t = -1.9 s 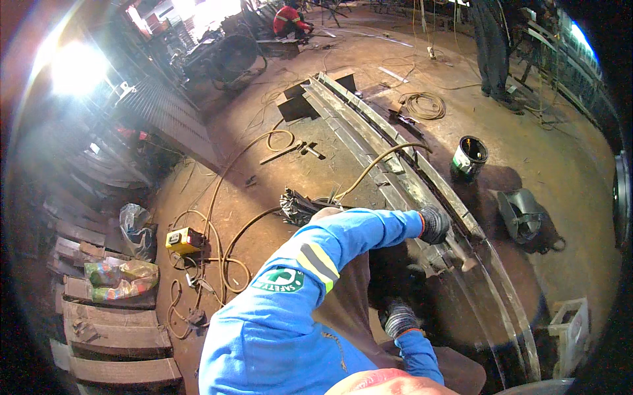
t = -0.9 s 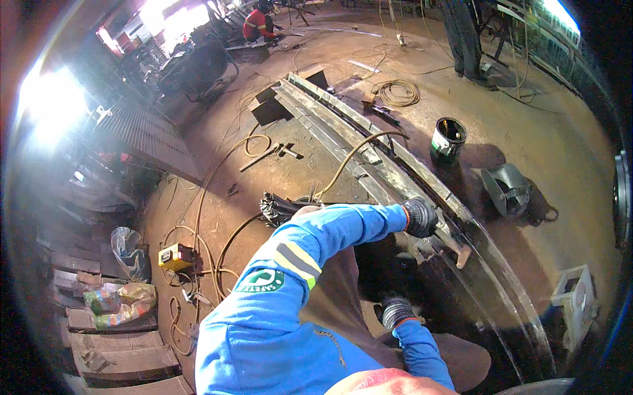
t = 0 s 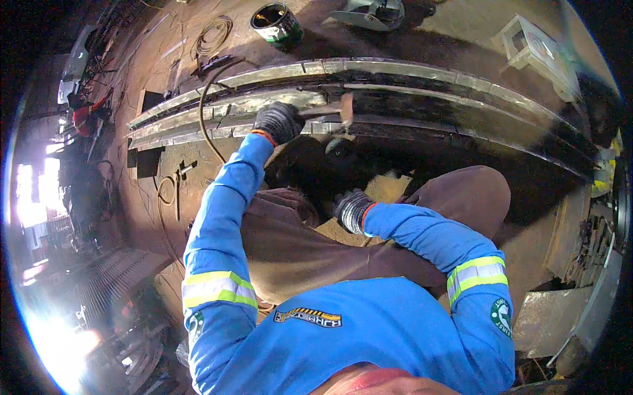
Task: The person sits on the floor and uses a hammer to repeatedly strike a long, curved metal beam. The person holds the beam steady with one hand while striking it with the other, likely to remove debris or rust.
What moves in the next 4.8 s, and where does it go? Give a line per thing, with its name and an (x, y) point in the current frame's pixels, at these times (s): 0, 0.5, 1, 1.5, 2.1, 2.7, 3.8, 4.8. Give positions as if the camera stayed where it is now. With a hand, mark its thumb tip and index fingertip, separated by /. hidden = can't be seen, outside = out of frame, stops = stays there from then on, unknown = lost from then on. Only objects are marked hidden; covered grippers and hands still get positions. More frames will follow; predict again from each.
hammer: (329, 111) (313, 105) (316, 96) (307, 102) (320, 114) (315, 109) (307, 107) (352, 100)
left hand: (302, 120)/(291, 117) (299, 125)/(284, 122) (305, 116)/(287, 116) (305, 119)/(288, 121) (304, 127)/(288, 129) (295, 128)/(287, 123) (300, 130)/(289, 136) (386, 207)/(375, 198)
right hand: (343, 217)/(338, 211) (340, 214)/(333, 206) (340, 215)/(334, 208) (333, 212)/(332, 208) (336, 208)/(333, 202) (336, 209)/(334, 204) (324, 187)/(325, 180) (373, 114)/(375, 97)

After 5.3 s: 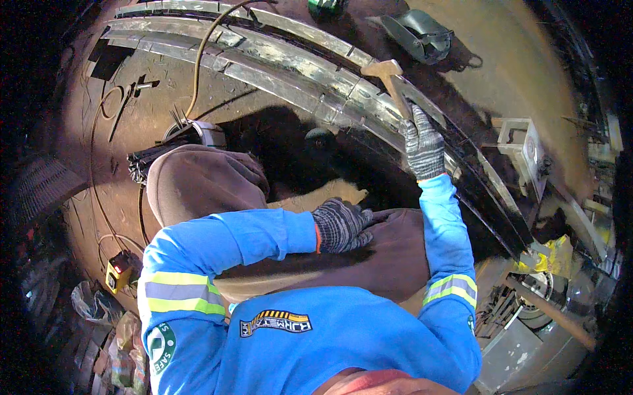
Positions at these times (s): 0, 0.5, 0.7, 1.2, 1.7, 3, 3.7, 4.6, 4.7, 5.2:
hammer: (392, 87) (375, 103) (368, 102) (384, 86) (370, 98) (375, 93) (358, 114) (341, 123) (361, 103) (353, 105)
left hand: (374, 235)/(361, 219) (367, 239)/(361, 223) (367, 240)/(362, 222) (362, 237)/(369, 217) (363, 238)/(360, 220) (365, 237)/(356, 222) stops
right hand: (401, 124)/(409, 108) (390, 122)/(396, 109) (390, 129)/(397, 116) (394, 129)/(403, 111) (388, 126)/(392, 105) (389, 121)/(388, 104) (386, 137)/(386, 116) (379, 144)/(381, 120) (380, 138)/(384, 116) (377, 131)/(380, 112)

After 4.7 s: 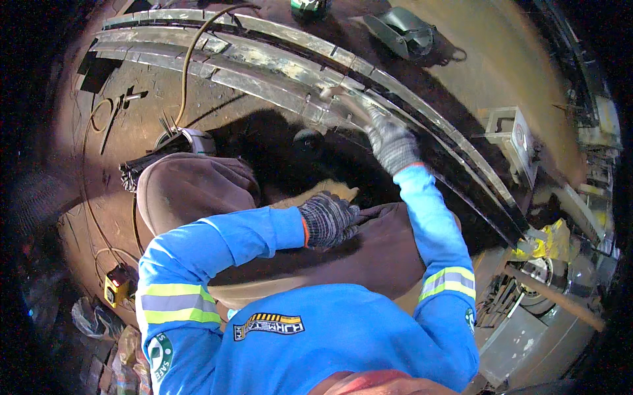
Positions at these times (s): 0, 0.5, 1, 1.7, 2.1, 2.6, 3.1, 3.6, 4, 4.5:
hammer: (346, 102) (338, 104) (310, 119) (332, 102) (332, 97) (315, 102) (325, 94) (346, 134) (404, 129) (401, 116)
left hand: (354, 226)/(349, 212) (358, 228)/(352, 213) (355, 230)/(351, 215) (351, 231)/(344, 219) (350, 231)/(347, 215) (349, 231)/(345, 218) (346, 234)/(340, 219) (356, 240)/(349, 224) (371, 242)/(366, 225) (373, 242)/(369, 225)
right hand: (367, 135)/(369, 113) (363, 128)/(365, 110) (343, 141)/(341, 116) (360, 124)/(353, 104) (356, 118)/(353, 97) (351, 125)/(349, 102) (351, 116)/(349, 99) (374, 160)/(375, 136) (412, 153)/(415, 134) (421, 147)/(425, 129)

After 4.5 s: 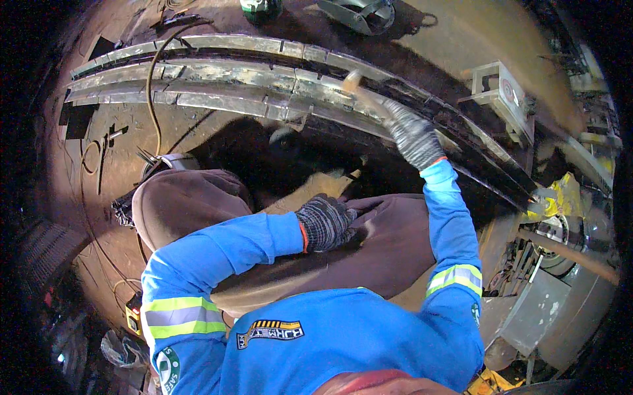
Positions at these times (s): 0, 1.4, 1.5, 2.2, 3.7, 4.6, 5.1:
hammer: (364, 95) (371, 127) (374, 130) (389, 98) (374, 148) (365, 110) (415, 177)
left hand: (359, 233)/(354, 215) (328, 164)/(333, 150) (326, 160)/(330, 147) (366, 112)/(352, 103) (350, 144)/(350, 130) (337, 117)/(334, 106) (397, 158)/(405, 152)
right hand: (393, 123)/(393, 102) (337, 144)/(345, 139) (338, 143)/(345, 138) (282, 203)/(280, 195) (279, 203)/(275, 197) (275, 202)/(272, 196) (273, 199)/(269, 192)

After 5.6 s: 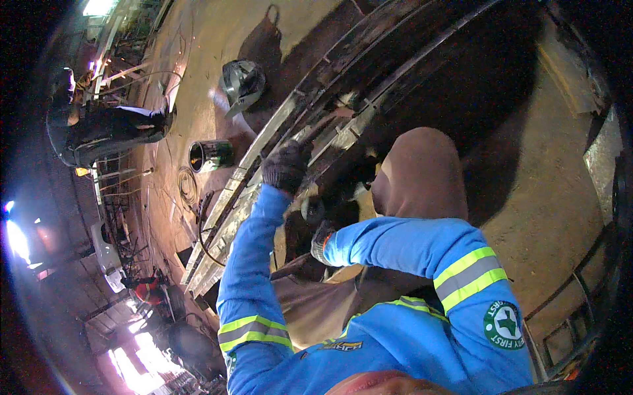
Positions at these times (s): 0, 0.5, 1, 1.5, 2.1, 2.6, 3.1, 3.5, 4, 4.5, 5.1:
hammer: (325, 122) (363, 136) (315, 101) (320, 117) (303, 115) (288, 157) (278, 188) (254, 200) (257, 210) (215, 237) (187, 235)
long metal beam: (300, 157) (300, 157) (300, 157) (300, 157) (300, 157) (300, 157) (300, 157) (300, 157) (300, 157) (260, 206) (264, 198)
left hand: (308, 152)/(300, 150) (332, 166)/(323, 159) (301, 137)/(300, 137) (308, 147)/(294, 148) (302, 137)/(296, 131) (281, 180)/(272, 186) (270, 208)/(265, 204) (256, 216)/(253, 207) (255, 234)/(247, 234) (224, 257)/(229, 262) (205, 256)/(212, 253)
right hand: (331, 253)/(329, 249) (332, 251)/(330, 248) (332, 250)/(330, 247) (328, 250)/(326, 247) (331, 251)/(328, 247) (335, 252)/(333, 248) (342, 248)/(337, 244) (341, 256)/(337, 252) (341, 255)/(331, 245) (304, 159)/(279, 139) (310, 161)/(294, 149)

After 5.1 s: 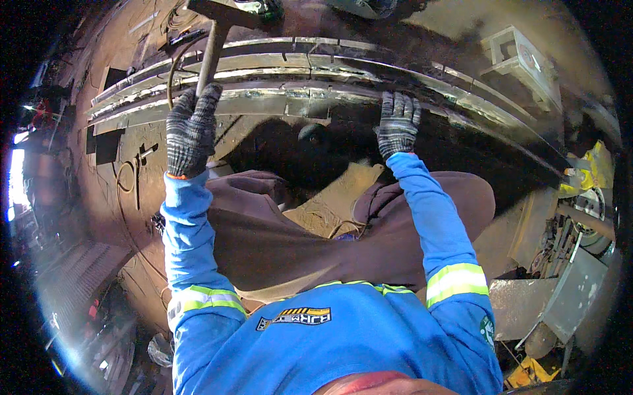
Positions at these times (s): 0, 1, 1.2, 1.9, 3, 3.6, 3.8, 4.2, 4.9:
hammer: (216, 41) (300, 83) (337, 108) (337, 73) (340, 83) (331, 90) (307, 74) (309, 79) (237, 86)
left hand: (211, 88)/(216, 92) (286, 134)/(288, 132) (327, 164)/(321, 148) (357, 208)/(351, 195) (346, 208)/(338, 197) (342, 207)/(336, 195) (343, 209)/(337, 197) (342, 211)/(335, 198) (339, 215)/(332, 202)
right hand: (386, 113)/(388, 92) (332, 142)/(325, 134) (317, 151)/(316, 144) (361, 106)/(361, 80) (359, 96)/(364, 80) (356, 103)/(360, 89) (341, 95)/(342, 76) (336, 94)/(336, 78) (276, 95)/(278, 80)

